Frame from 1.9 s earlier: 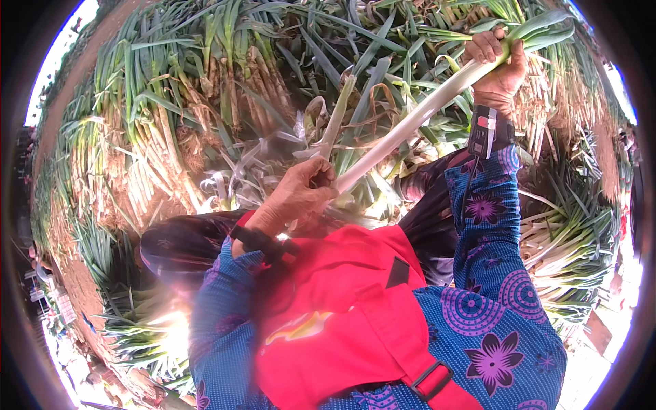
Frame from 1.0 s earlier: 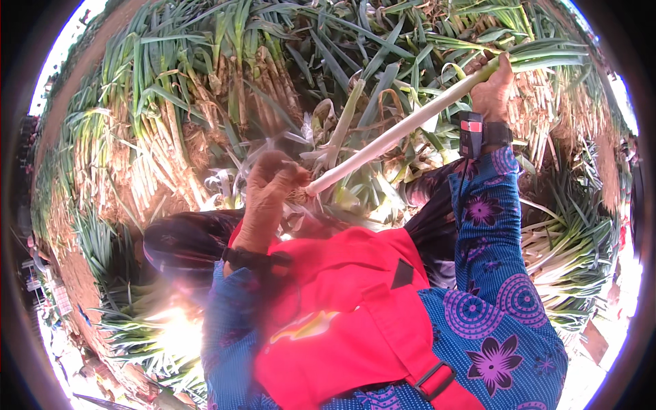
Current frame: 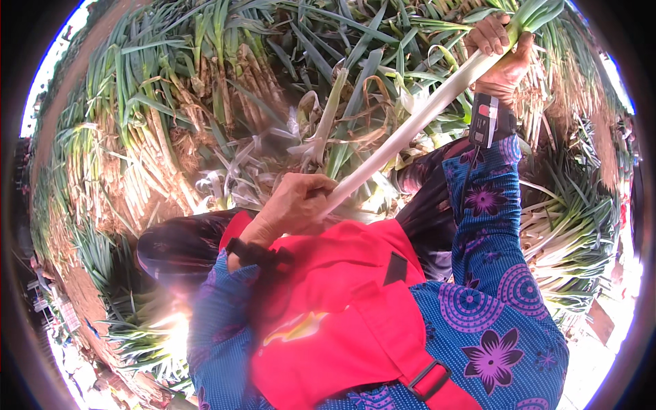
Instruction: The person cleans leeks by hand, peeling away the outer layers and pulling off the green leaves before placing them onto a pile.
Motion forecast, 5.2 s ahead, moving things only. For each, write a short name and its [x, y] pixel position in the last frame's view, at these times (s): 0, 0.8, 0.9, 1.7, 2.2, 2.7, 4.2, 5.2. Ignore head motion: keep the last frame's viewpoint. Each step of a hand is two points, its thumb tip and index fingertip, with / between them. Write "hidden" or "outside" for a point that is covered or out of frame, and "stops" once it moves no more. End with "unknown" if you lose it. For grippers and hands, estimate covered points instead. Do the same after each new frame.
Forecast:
leek: [428, 110] [404, 84] [403, 86] [409, 91] [405, 94] [402, 96] [385, 100] [366, 88]
left hand: [325, 197]/[331, 192] [315, 164]/[320, 149] [315, 165]/[321, 149] [315, 172]/[321, 172] [240, 157]/[250, 153] [307, 201]/[304, 179] [286, 183]/[279, 168] [236, 156]/[265, 154]
right hand: [532, 36]/[503, 20] [485, 22]/[469, 21] [485, 20]/[468, 19] [504, 25]/[480, 13] [515, 36]/[490, 21] [512, 33]/[488, 20] [469, 31]/[462, 39] [484, 37]/[465, 35]

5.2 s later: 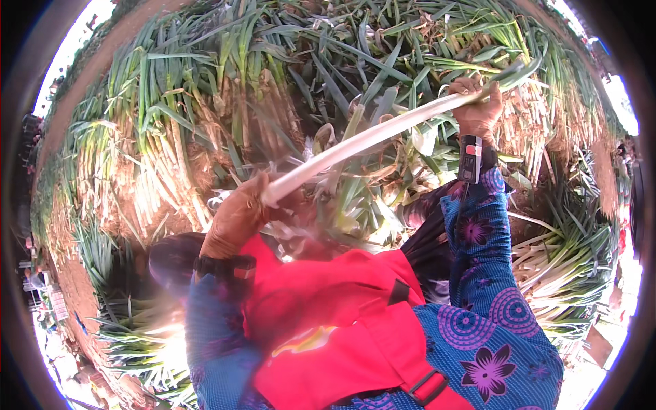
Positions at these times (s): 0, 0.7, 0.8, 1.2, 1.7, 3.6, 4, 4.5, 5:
leek: [390, 128] [431, 135] [425, 137] [404, 143] [394, 130] hidden hidden hidden hidden
leek: hidden hidden hidden hidden hidden hidden [252, 90] [252, 78] [237, 57]
left hand: [267, 178]/[292, 179] [326, 261]/[328, 243] [327, 261]/[325, 246] [317, 241]/[313, 226] [267, 216]/[257, 198] [143, 206]/[139, 191] [202, 120]/[207, 119] [210, 121]/[215, 119] [234, 118]/[240, 117]
right hand: [496, 82]/[479, 80] [502, 75]/[476, 67] [498, 74]/[472, 69] [504, 71]/[477, 66] [487, 65]/[468, 70] [350, 126]/[343, 129] [314, 120]/[312, 122] [292, 118]/[290, 126] [311, 113]/[294, 121]

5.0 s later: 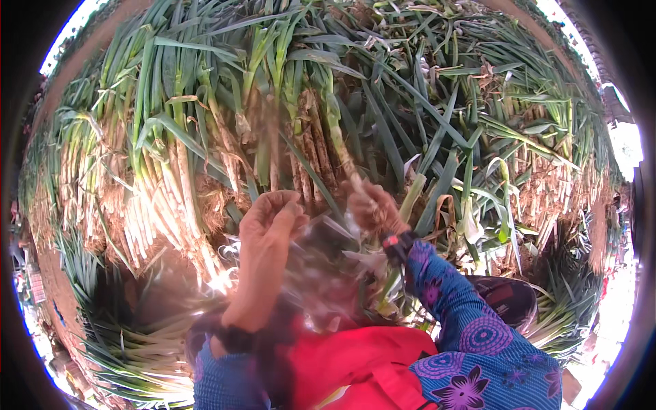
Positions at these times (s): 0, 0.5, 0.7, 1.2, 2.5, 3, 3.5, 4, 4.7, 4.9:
leek: [335, 128] [339, 333] [359, 357] [401, 402] [518, 409] [563, 357] [564, 352] [574, 364] stops
left hand: [289, 203]/[295, 197] [322, 232]/[323, 230] [324, 253]/[326, 245] [333, 305]/[343, 289] [402, 315]/[399, 284] [446, 259]/[451, 236] [452, 247]/[447, 239] [481, 255]/[474, 240] [485, 254]/[480, 245] [489, 258]/[484, 243]
right hand: [368, 181]/[344, 185] [329, 324]/[316, 329] [370, 256]/[354, 252] [371, 198]/[355, 206] [505, 194]/[484, 198] [543, 203]/[530, 204] [539, 218]/[528, 218] [550, 232]/[536, 230] [539, 238]/[521, 232] [528, 239]/[513, 234]

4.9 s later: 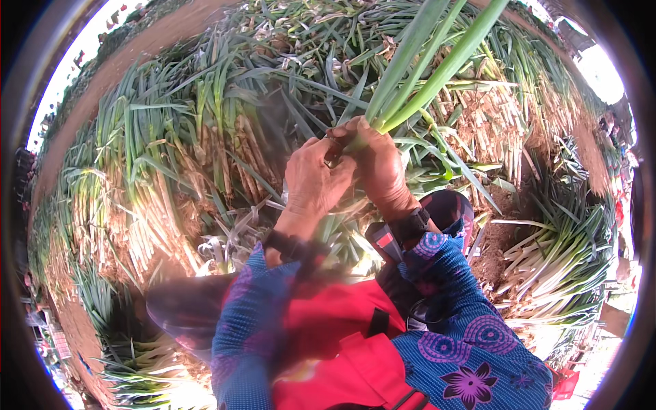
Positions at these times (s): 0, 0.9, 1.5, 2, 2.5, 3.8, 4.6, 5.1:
leek: [359, 143] [347, 162] [337, 174] [341, 170] [341, 188] [399, 178] [394, 156] [391, 159]
left hand: [345, 157]/[339, 148] [320, 165]/[322, 171] [300, 177]/[312, 178] [320, 175]/[330, 180] [324, 181]/[334, 189] [255, 189]/[259, 193] [367, 198]/[367, 173] [366, 201]/[362, 191]
right hand: [366, 122]/[350, 126] [367, 136]/[343, 142] [365, 141]/[345, 151] [371, 120]/[340, 133] [388, 121]/[350, 147] [512, 118]/[477, 125] [461, 90]/[433, 91] [446, 88]/[420, 93]

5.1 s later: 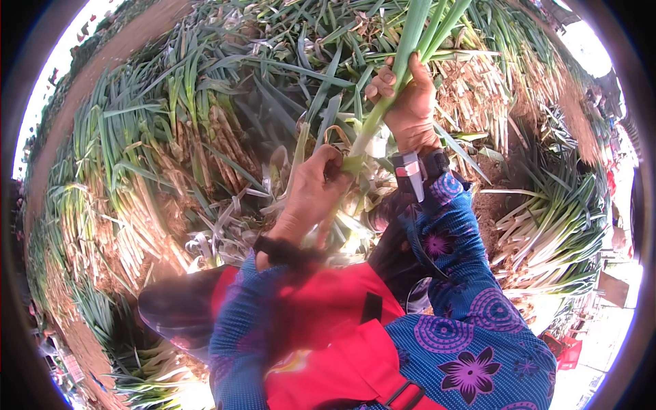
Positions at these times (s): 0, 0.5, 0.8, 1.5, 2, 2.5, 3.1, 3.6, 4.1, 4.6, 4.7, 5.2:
leek: [367, 133] [357, 150] [335, 150] [345, 147] [340, 142] [356, 126] [379, 151] [352, 157] [342, 160] [347, 140] [347, 134] [274, 132]
left hand: [345, 179]/[339, 168] [315, 184]/[308, 176] [300, 166]/[295, 162] [274, 183]/[283, 187] [245, 231]/[239, 223] [259, 184]/[262, 172] [324, 221]/[334, 222] [297, 214]/[302, 210] [226, 213]/[235, 211] [217, 229]/[217, 210] [260, 229]/[252, 206] [227, 268]/[248, 274]
right hand: [420, 55]/[392, 62] [405, 66]/[389, 73] [361, 79]/[342, 91] [398, 64]/[384, 73] [447, 67]/[432, 71] [457, 59]/[442, 55] [433, 36]/[419, 42] [413, 44]/[397, 50] [414, 56]/[398, 60] [420, 61]/[400, 66] [414, 65]/[390, 71] [331, 65]/[304, 74]

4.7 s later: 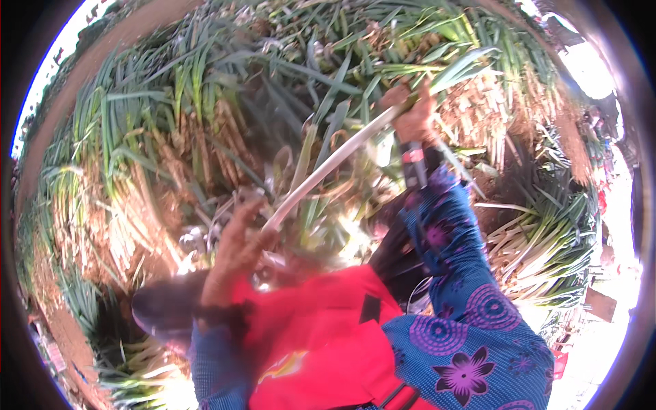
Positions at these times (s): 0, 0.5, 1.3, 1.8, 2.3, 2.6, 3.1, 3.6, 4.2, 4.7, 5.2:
leek: [357, 140] [294, 132] [510, 149] [573, 332] hidden hidden hidden hidden hidden hidden hidden
leek: hidden hidden hidden hidden hidden hidden [190, 112] [188, 106] [190, 104] [164, 193] [457, 167]
left hand: [269, 227]/[261, 204] [234, 266]/[253, 273] [325, 258]/[332, 263] [376, 215]/[377, 219] [233, 177]/[238, 173] [158, 163]/[163, 163] [163, 164]/[166, 161] [178, 161]/[181, 159] [203, 161]/[209, 160] [291, 165]/[299, 167] [402, 150]/[399, 133]
right hand: [427, 81]/[405, 83] [353, 72]/[326, 78] [511, 150]/[494, 141] [587, 327]/[589, 326] [430, 129]/[434, 124] [310, 105]/[307, 110] [254, 154]/[252, 155] [234, 142]/[235, 150] [300, 162]/[299, 169] [381, 251]/[378, 248] [448, 289]/[453, 265]

